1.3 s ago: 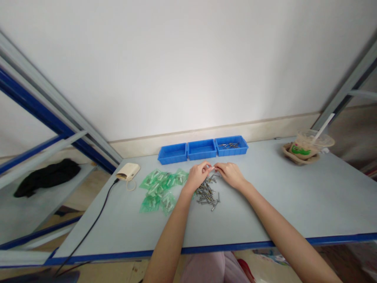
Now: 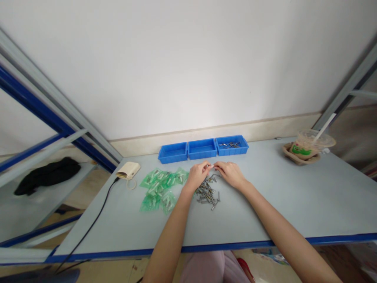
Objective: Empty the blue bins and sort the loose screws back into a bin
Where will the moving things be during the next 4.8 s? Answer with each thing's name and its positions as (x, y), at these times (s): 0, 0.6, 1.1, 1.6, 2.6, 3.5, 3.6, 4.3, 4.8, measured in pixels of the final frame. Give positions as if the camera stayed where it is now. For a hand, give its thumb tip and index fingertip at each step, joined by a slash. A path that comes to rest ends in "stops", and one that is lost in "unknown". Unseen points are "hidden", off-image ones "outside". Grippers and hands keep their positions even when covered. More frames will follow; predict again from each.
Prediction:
silver metal screw: (212, 167) (223, 144) hidden hidden hidden hidden hidden hidden hidden
left hand: (213, 167)/(212, 169) (204, 161)/(204, 172) (206, 163)/(206, 172) (210, 165)/(210, 165) (211, 167)/(212, 169) (210, 166)/(211, 169) (210, 167)/(210, 170) (213, 169)/(213, 168) (213, 168)/(213, 169)
right hand: (216, 167)/(214, 168) (226, 147)/(224, 147) (211, 179)/(211, 179) (212, 174)/(213, 174) (216, 165)/(214, 167) (215, 167)/(214, 167) (215, 167)/(214, 167) stops

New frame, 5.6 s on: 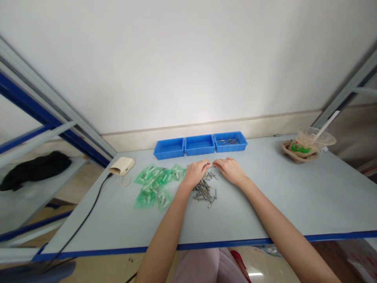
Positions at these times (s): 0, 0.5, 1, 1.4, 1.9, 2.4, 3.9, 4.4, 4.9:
silver metal screw: (211, 164) (211, 166) (211, 173) (212, 174) (212, 165) stops
right hand: (216, 165)/(213, 166) (212, 168)/(212, 167) (211, 172)/(213, 173) (212, 174)/(213, 173) (215, 162)/(215, 164) stops

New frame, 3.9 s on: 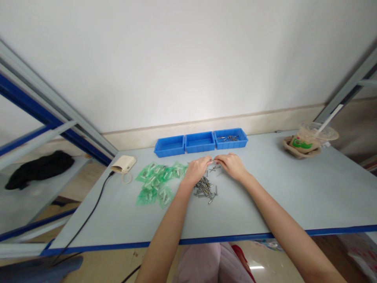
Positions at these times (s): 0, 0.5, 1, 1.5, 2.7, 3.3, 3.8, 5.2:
left hand: (210, 163)/(211, 161) (211, 163)/(210, 163) (210, 162)/(209, 163) (211, 162)/(209, 164) (212, 163)/(210, 163) (211, 163)/(209, 164) (210, 162)/(210, 163) (207, 171)/(206, 171)
right hand: (216, 161)/(214, 162) (215, 161)/(214, 162) (215, 161)/(213, 160) (215, 161)/(213, 161) (215, 160)/(214, 162) (215, 161)/(214, 161) (215, 161)/(214, 161) (222, 152)/(219, 148)

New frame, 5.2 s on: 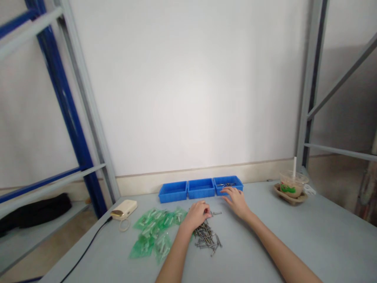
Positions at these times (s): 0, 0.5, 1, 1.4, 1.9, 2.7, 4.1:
left hand: (210, 214)/(209, 215) (210, 204)/(210, 208) (211, 200)/(212, 205) (211, 201)/(213, 204) (213, 201)/(214, 205) stops
right hand: (222, 193)/(220, 190) (214, 205)/(213, 205) (215, 201)/(212, 199) (217, 200)/(213, 201) (216, 202)/(213, 200) (216, 201)/(216, 202) (216, 201)/(215, 204)

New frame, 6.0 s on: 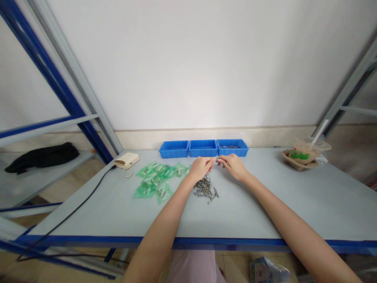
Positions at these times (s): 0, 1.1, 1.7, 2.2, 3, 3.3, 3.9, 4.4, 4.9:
left hand: (215, 158)/(212, 169) (205, 156)/(203, 166) (208, 158)/(206, 163) (210, 160)/(209, 163) (209, 158)/(207, 166) (210, 159)/(209, 165) stops
right hand: (218, 160)/(217, 164) (208, 170)/(210, 172) (207, 173)/(208, 171) (212, 162)/(211, 163) (212, 162)/(210, 161) (213, 160)/(212, 161) stops

